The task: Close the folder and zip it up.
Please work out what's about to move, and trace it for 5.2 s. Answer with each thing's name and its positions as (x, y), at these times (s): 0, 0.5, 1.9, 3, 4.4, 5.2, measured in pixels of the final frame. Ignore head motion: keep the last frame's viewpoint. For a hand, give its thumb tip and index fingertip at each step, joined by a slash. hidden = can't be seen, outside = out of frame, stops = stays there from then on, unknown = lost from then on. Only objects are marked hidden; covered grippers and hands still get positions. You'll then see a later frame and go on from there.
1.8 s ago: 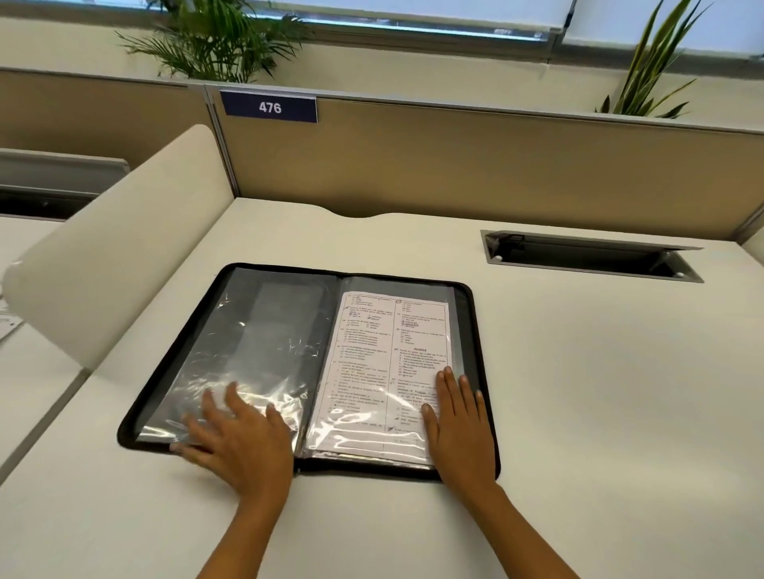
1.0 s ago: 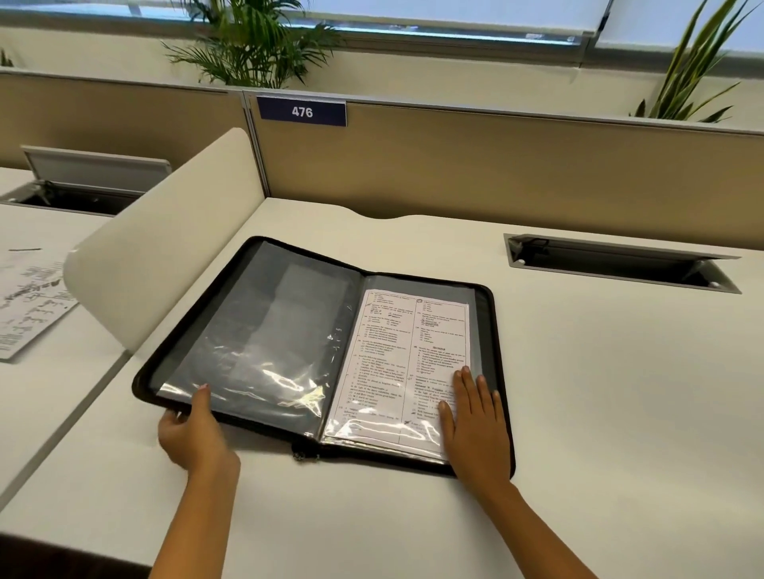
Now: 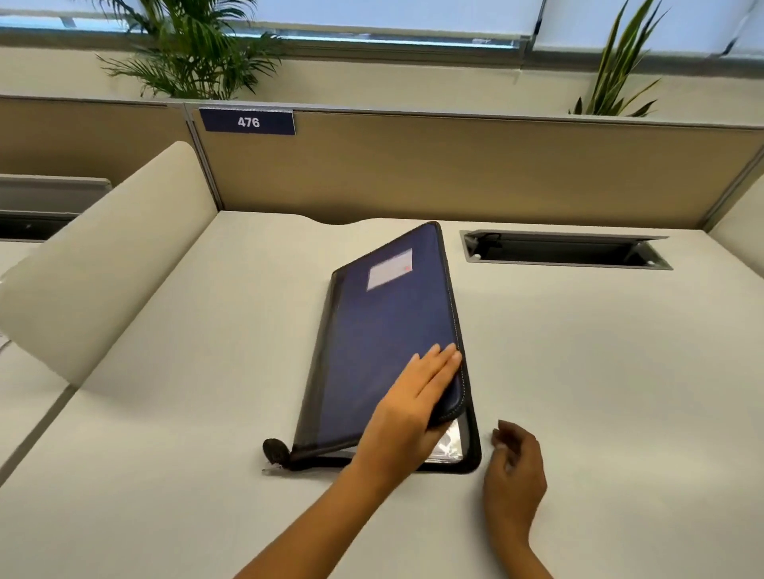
navy blue zip folder: (382, 352) (391, 366) stops
left hand: (452, 406)/(454, 354) (477, 482)/(478, 414) (250, 467)/(272, 463) (249, 468)/(270, 464) (253, 461)/(275, 458) (440, 480)/(441, 468)
right hand: (505, 452)/(503, 424) (519, 448)/(511, 429) (270, 504)/(271, 474) (380, 499)/(370, 490) (478, 470)/(482, 467) (482, 476)/(482, 469)

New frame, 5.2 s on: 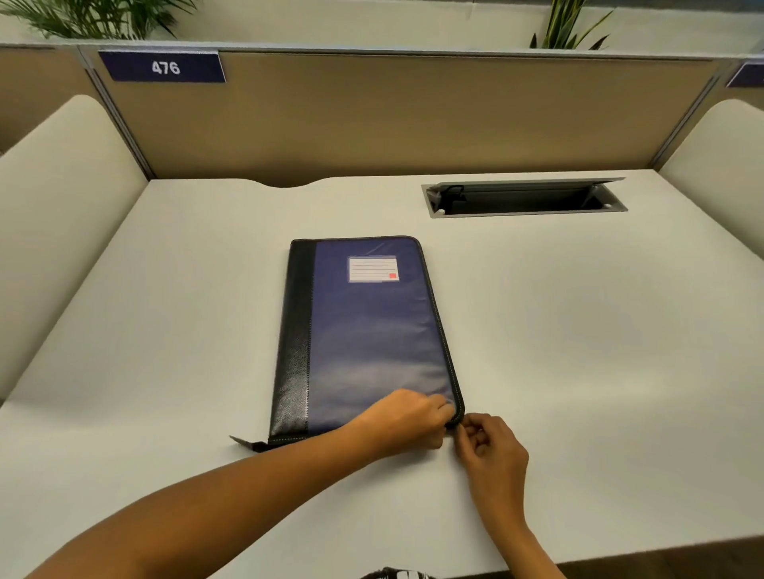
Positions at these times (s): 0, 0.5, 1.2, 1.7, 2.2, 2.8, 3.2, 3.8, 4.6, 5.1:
left hand: (421, 442)/(421, 431) (424, 427)/(425, 422) (459, 397)/(469, 399) (463, 398)/(462, 399) (458, 401)/(462, 405) (451, 311)/(459, 306) (425, 245)/(418, 241) (421, 241)/(416, 231) (321, 237)/(307, 239) (284, 242)/(280, 241)
right hand: (461, 432)/(461, 427) (462, 384)/(460, 378) (462, 375)/(459, 370) (463, 379)/(461, 377) (437, 295)/(435, 293) (427, 257)/(425, 257) (429, 250)/(434, 244) (416, 256)/(424, 267) stops

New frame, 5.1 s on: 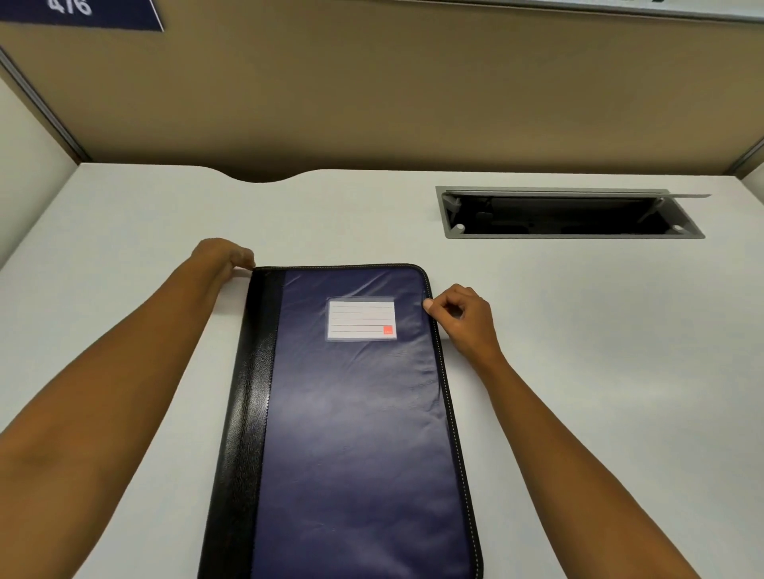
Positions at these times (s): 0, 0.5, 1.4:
left hand: (249, 265)/(241, 267) (252, 335)/(239, 340) (230, 433)/(224, 429)
right hand: (426, 302)/(433, 316) (439, 355)/(439, 362) (457, 414)/(455, 417)

